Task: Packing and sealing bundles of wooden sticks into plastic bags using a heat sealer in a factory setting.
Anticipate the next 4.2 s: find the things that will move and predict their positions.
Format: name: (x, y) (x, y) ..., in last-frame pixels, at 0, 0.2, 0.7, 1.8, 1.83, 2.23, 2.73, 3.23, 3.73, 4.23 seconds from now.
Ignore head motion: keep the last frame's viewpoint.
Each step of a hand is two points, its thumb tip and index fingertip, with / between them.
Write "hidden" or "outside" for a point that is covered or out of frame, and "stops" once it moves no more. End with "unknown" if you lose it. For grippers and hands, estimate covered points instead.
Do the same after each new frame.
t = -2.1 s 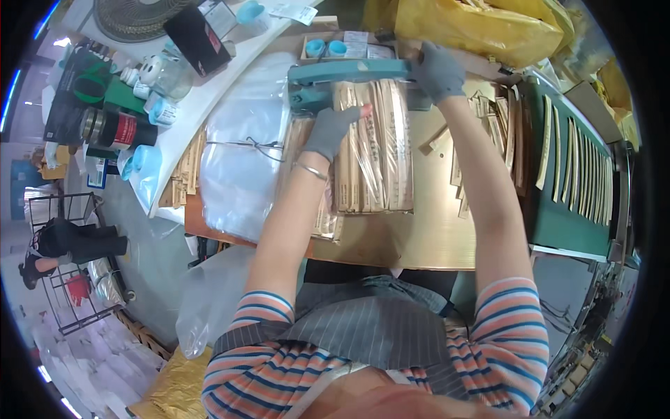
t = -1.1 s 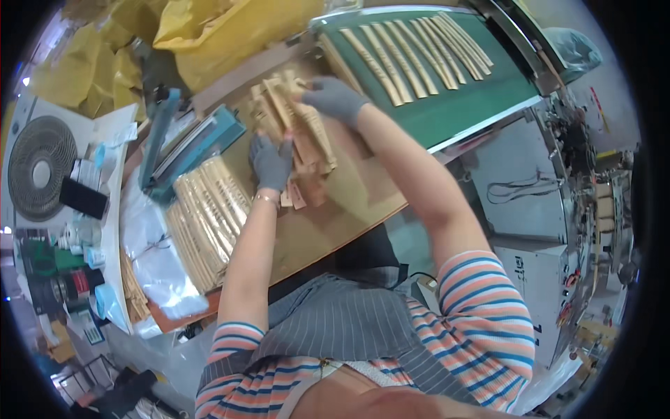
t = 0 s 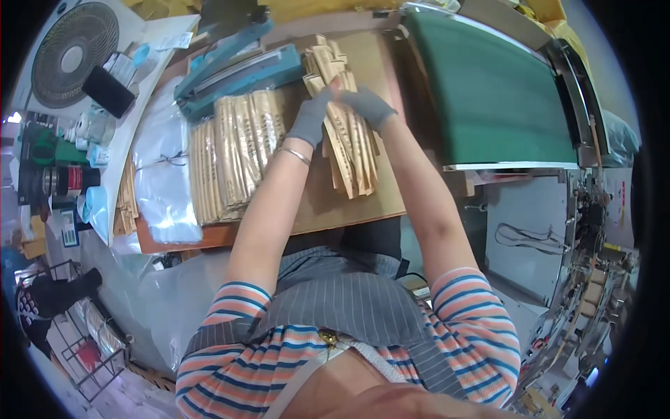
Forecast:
bundle of paper-wrapped sticks: (342, 120) (334, 102) (332, 150) (294, 279) (294, 278) (341, 281) (341, 265) (362, 146) (324, 225) (267, 157)
small clear plastic bag: hidden hidden hidden (224, 168) (241, 183) (299, 170) (332, 231) (349, 132) (325, 205) (269, 153)
left hand: (333, 83)/(334, 90) (340, 99)/(330, 75) (350, 186)/(345, 109) (230, 182)/(212, 176) (238, 188)/(226, 180) (295, 176)/(296, 175) (322, 277)/(306, 281) (286, 106)/(284, 102) (308, 144)/(317, 120) (268, 124)/(265, 110)
right hand: (332, 90)/(333, 94) (341, 92)/(338, 79) (324, 184)/(350, 85) (248, 213)/(233, 198) (257, 209)/(242, 195) (316, 216)/(295, 196) (333, 256)/(335, 238) (404, 121)/(412, 95) (413, 150)/(438, 92) (275, 21)/(294, 16)

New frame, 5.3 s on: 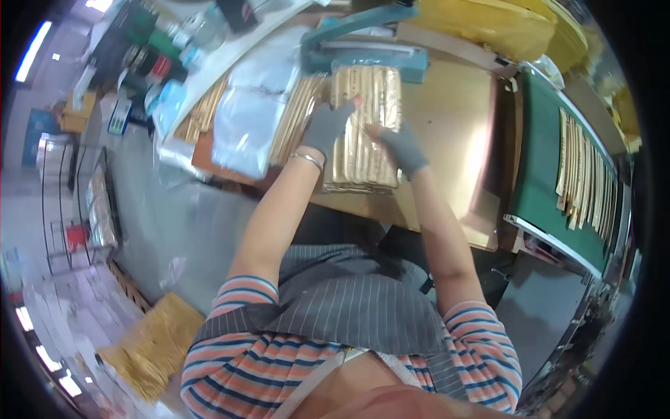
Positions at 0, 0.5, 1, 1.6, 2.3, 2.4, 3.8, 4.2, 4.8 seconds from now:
clear pack of wrapped sticks: (361, 136) (231, 204) (239, 239) (208, 232) (208, 265) (208, 264) (193, 243) stops
bundle of paper-wrapped sticks: (364, 126) (227, 189) (236, 236) (205, 229) (201, 261) (201, 260) (191, 242) stops
small clear plastic bag: (364, 126) (227, 189) (236, 236) (205, 229) (201, 261) (201, 260) (191, 242) stops
large translucent plastic sack: (199, 236) (208, 246) (221, 246) (213, 234) (213, 255) (212, 251) (223, 250) stops
blue-backed label roll: (170, 100) (170, 100) (170, 100) (170, 100) (170, 100) (170, 100) (164, 117) (185, 198) (197, 205)
white printed label: hidden hidden hidden hidden hidden hidden hidden (156, 183) (155, 206)
blue backing paper strip: hidden hidden hidden hidden hidden hidden hidden (136, 180) (173, 199)
left hand: (364, 106)/(344, 113) (166, 252)/(157, 248) (196, 294)/(206, 296) (175, 260)/(151, 256) (165, 252)/(175, 258) (164, 251)/(174, 256) (131, 206)/(131, 198) (113, 170)/(117, 166) (149, 222)/(154, 219)
right hand: (381, 129)/(385, 126) (236, 188)/(230, 185) (239, 232)/(229, 226) (233, 258)/(226, 249) (227, 239)/(225, 238) (229, 236)/(226, 236) (167, 123)/(158, 117) (166, 193)/(168, 184) (182, 193)/(185, 190)

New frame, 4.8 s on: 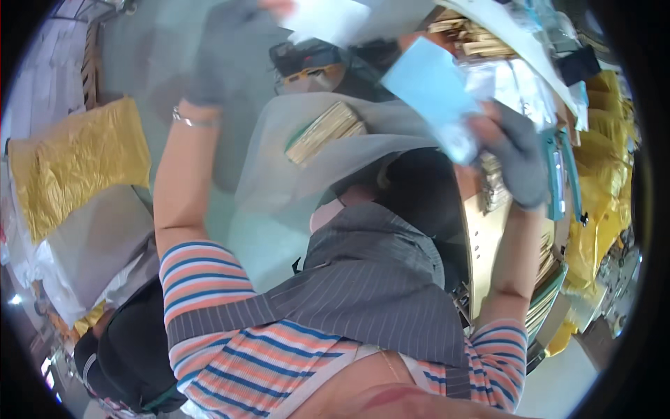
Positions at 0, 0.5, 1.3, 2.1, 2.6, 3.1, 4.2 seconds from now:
blue-backed label roll: (457, 141) (509, 204) (511, 5) outside stops
blue backing paper strip: (424, 79) (475, 159) (484, 127) (608, 257) hidden hidden hidden
bundle of paper-wrapped sticks: (546, 267) (546, 267) (546, 267) (546, 267) (526, 252) (547, 256) (482, 274)
left hand: (288, 23)/(290, 24) (303, 61)/(308, 57) (494, 66)/(485, 61) (514, 242)/(512, 233) (540, 242)/(531, 228) (534, 258)/(543, 236) (465, 92)/(458, 84)
right hand: (486, 130)/(470, 115) (531, 189)/(524, 193) (524, 29)/(518, 20) (607, 243)/(611, 253) (535, 254)/(533, 269) (546, 267)/(548, 252) (525, 245)/(517, 237)

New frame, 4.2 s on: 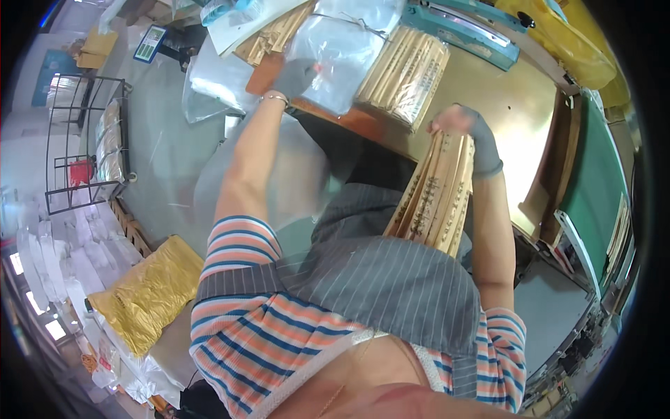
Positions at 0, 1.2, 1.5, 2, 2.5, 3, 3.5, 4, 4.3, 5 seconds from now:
clear pack of wrapped sticks: (404, 76) (404, 76) (404, 76) (404, 76) (404, 76) (404, 76) (404, 76) (429, 90) (388, 123) (286, 202)
large translucent plastic sack: (277, 178) (277, 178) (277, 178) (277, 178) (277, 178) (277, 178) (277, 178) (277, 178) (277, 178) (284, 191)
bundle of paper-wrapped sticks: (434, 189) (480, 215) (547, 134) (544, 126) (474, 91) (473, 70) (483, 86) (436, 83) (385, 117) (282, 201)
small clear plastic bag: (319, 73) (502, 214) (562, 151) (565, 134) (480, 85) (477, 63) (489, 83) (438, 83) (383, 119) (282, 202)
left hand: (319, 68)/(313, 68) (459, 193)/(449, 188) (486, 72)/(476, 65) (563, 83)/(554, 76) (480, 68)/(466, 63) (473, 51)/(460, 52) (472, 62)/(457, 59) (408, 69)/(391, 66) (374, 118)/(363, 105) (261, 259)/(258, 260)
right hand: (460, 120)/(445, 120) (473, 191)/(481, 188) (554, 134)/(558, 126) (564, 110)/(569, 102) (524, 8)/(532, 17) (510, 26)/(513, 31) (491, 87)/(493, 79) (448, 85)/(451, 87) (420, 114)/(402, 105) (298, 158)/(288, 150)

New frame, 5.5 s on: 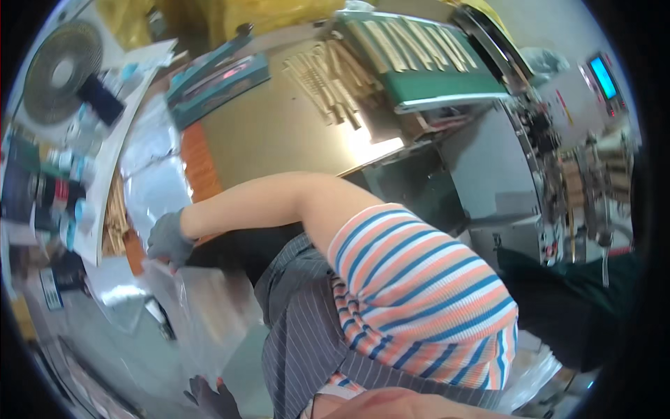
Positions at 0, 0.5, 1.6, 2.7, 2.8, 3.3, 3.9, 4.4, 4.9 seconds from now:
large translucent plastic sack: (204, 314) (184, 277) stops
bundle of paper-wrapped sticks: (330, 79) (330, 79) (322, 93) (307, 148) (312, 177) (301, 201) (335, 199) (312, 198) (297, 91)
small clear plastic bag: hidden hidden hidden hidden hidden (165, 199) (243, 148) (303, 184) (301, 90)
left hand: (216, 378)/(201, 376) (266, 184)/(267, 170) (310, 77)/(283, 89) (308, 150)/(300, 125) (294, 154)/(299, 136) (159, 213)/(156, 216) (195, 123)/(204, 130) (305, 213)/(291, 227) (241, 90)/(242, 104)
right hand: (179, 265)/(164, 255) (395, 50)/(397, 48) (332, 68)/(355, 65) (296, 107)/(288, 62) (289, 122)/(262, 122) (263, 146)/(264, 156) (307, 138)/(285, 135) (319, 205)/(302, 202) (313, 64)/(314, 56)

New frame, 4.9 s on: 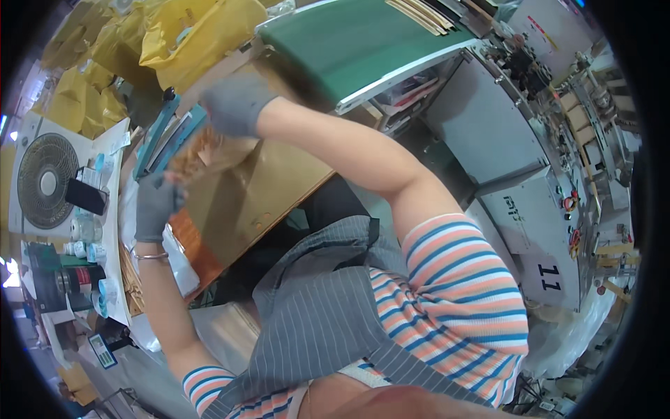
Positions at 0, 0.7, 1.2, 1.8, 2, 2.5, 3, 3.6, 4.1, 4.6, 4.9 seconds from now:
teal heat sealer with hinged lever: (155, 134) (155, 134) (135, 148) (157, 136) (160, 175) (160, 175) (160, 175) (160, 175) (160, 175) (160, 175) hidden
bundle of paper-wrapped sticks: (209, 157) (177, 199) (197, 176) (203, 179) (191, 215) (186, 220) stops
small clear plastic bag: (209, 157) (175, 196) (196, 174) (203, 179) (191, 215) (186, 220) stops
bundle of paper-wrapped sticks: (421, 15) (421, 15) (421, 15) (421, 15) (421, 15) (291, 99) (261, 156) (249, 154) (236, 160) (237, 158) (229, 165)
single paper-wrapped stick: hidden hidden hidden hidden hidden hidden hidden hidden hidden (201, 164) (258, 195)
left hand: (172, 172)/(179, 182) (166, 167)/(156, 150) (177, 165)/(181, 164) (177, 166)/(182, 166) (164, 190)/(154, 192) (256, 69)/(273, 71) (212, 174)/(213, 176) (219, 175)/(206, 174) (220, 181)/(214, 189) (218, 187)/(218, 195) (261, 229)/(266, 228)
right hand: (212, 123)/(214, 110) (168, 136)/(185, 140) (142, 103)/(151, 93) (170, 112)/(183, 101) (251, 42)/(264, 33) (261, 82)/(271, 78) (273, 110)/(273, 112) (255, 140)/(260, 132) (243, 146)/(245, 145) (248, 158)/(254, 152) (246, 161)/(253, 168)

